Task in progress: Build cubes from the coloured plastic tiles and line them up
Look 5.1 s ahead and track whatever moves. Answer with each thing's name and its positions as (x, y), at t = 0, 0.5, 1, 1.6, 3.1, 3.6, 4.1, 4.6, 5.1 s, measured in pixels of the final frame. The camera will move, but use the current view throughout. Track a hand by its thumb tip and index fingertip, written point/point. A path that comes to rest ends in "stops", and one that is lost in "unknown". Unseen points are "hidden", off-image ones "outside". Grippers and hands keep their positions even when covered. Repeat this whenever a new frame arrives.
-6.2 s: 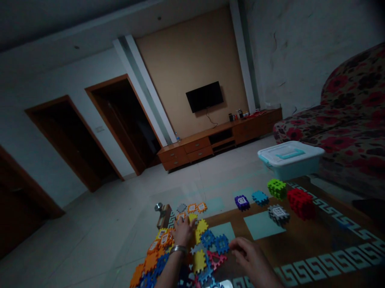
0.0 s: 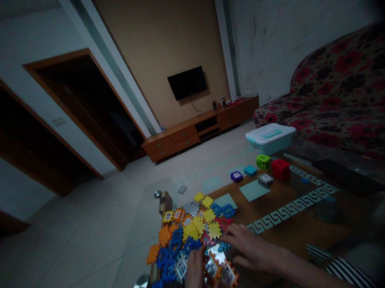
orange tile with white centre: hidden hidden hidden hidden (201, 215) (201, 215) (202, 214) (216, 224) hidden
left hand: (212, 277)/(206, 246) (198, 244)/(195, 230) (180, 215)/(182, 212) (195, 261)/(188, 240) (180, 224)/(184, 218) (181, 215)/(178, 215) (183, 219)/(181, 214) (182, 218)/(182, 219) unknown
right hand: (238, 262)/(222, 247) (239, 246)/(224, 237) (234, 253)/(225, 248) (182, 221)/(181, 216) (209, 219)/(203, 220) (210, 209)/(206, 209) (209, 222)/(201, 212) (217, 217)/(217, 220) (231, 268)/(223, 257)

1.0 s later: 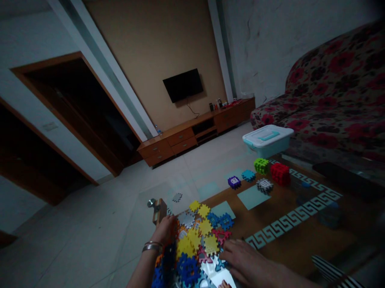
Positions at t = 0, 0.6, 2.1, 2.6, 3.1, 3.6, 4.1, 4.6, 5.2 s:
stack of orange tiles with white centres: (225, 285) (225, 285) (225, 285) (225, 285) (225, 285) (225, 285) outside outside outside
orange tile with white centre: hidden hidden (197, 228) (197, 228) (198, 226) (211, 241) hidden hidden hidden
left hand: (174, 228)/(176, 224) (190, 283)/(182, 257) (174, 238)/(178, 231) (175, 227)/(172, 227) (178, 232)/(176, 225) (176, 231)/(176, 232) unknown
right hand: (233, 273)/(222, 268) (176, 235)/(175, 230) (205, 233)/(198, 234) (206, 220)/(202, 220) (206, 235)/(197, 224) (213, 231)/(213, 235) outside/(221, 279) (238, 261)/(229, 254) outside

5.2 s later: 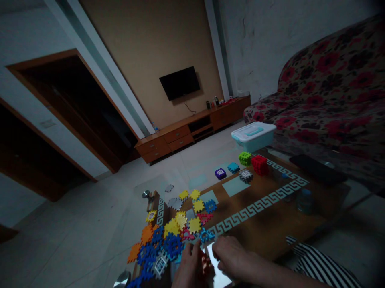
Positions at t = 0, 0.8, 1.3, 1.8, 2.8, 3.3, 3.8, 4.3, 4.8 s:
stack of orange tiles with white centres: (206, 265) (206, 266) (207, 267) (207, 268) (225, 206) (230, 186) stops
grey tile with white centre: (160, 264) (160, 264) (160, 264) (160, 264) (160, 264) (160, 264) (160, 264) (160, 264) (158, 282)
left hand: (204, 272)/(201, 241) (201, 271)/(202, 241) (203, 275)/(203, 243) (207, 275)/(204, 243) (235, 182)/(230, 176) (212, 220)/(207, 202) (170, 252)/(164, 238) (138, 261)/(142, 250) outside/(148, 279)
right hand: (224, 264)/(217, 263) (214, 268)/(209, 263) (216, 274)/(210, 268) (213, 276)/(208, 273) (243, 197)/(238, 195) (229, 209)/(224, 209) (203, 251)/(197, 249) (174, 245)/(172, 242) (172, 255)/(168, 250)

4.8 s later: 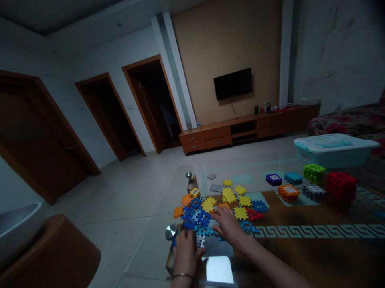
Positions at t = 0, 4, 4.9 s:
grey tile with white centre: (200, 241) (307, 183) hidden
left hand: (196, 250)/(193, 233) (234, 226)/(237, 218) (209, 210)/(209, 200)
right hand: (216, 225)/(212, 220) (299, 182)/(298, 183) (241, 222)/(236, 209)

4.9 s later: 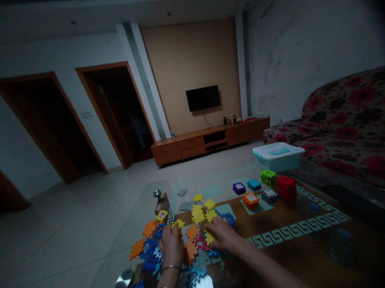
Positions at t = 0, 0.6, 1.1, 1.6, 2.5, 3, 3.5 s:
yellow tile: (210, 236) (211, 285) stops
yellow tile: (211, 215) (211, 215) (213, 220) (211, 232) (210, 233) outside hidden
yellow tile: (176, 228) (176, 234) (191, 269) (188, 280) (186, 281) hidden hidden
yellow tile: hidden hidden (179, 222) (179, 222) (183, 222) (189, 280) (192, 279)
left hand: (176, 240)/(178, 226) (178, 243)/(177, 227) (185, 287)/(191, 260) outside/(192, 266) (182, 232)/(184, 218) outside/(192, 277) (180, 247)/(178, 235)
right hand: (211, 248)/(206, 232) (211, 251)/(206, 239) (215, 226)/(212, 218) (213, 232)/(211, 222) (210, 244)/(203, 229) outside/(199, 282) (210, 256)/(200, 238)

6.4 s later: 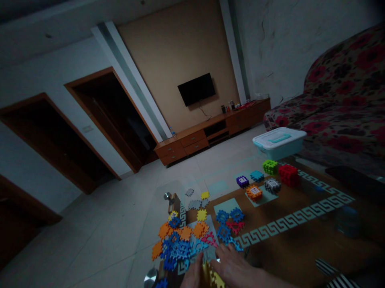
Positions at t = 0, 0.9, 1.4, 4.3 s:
left hand: (203, 281)/(204, 256) outside/(208, 261) outside/(207, 260) unknown
right hand: (220, 274)/(214, 269) outside/(214, 267) outside/(215, 267) unknown

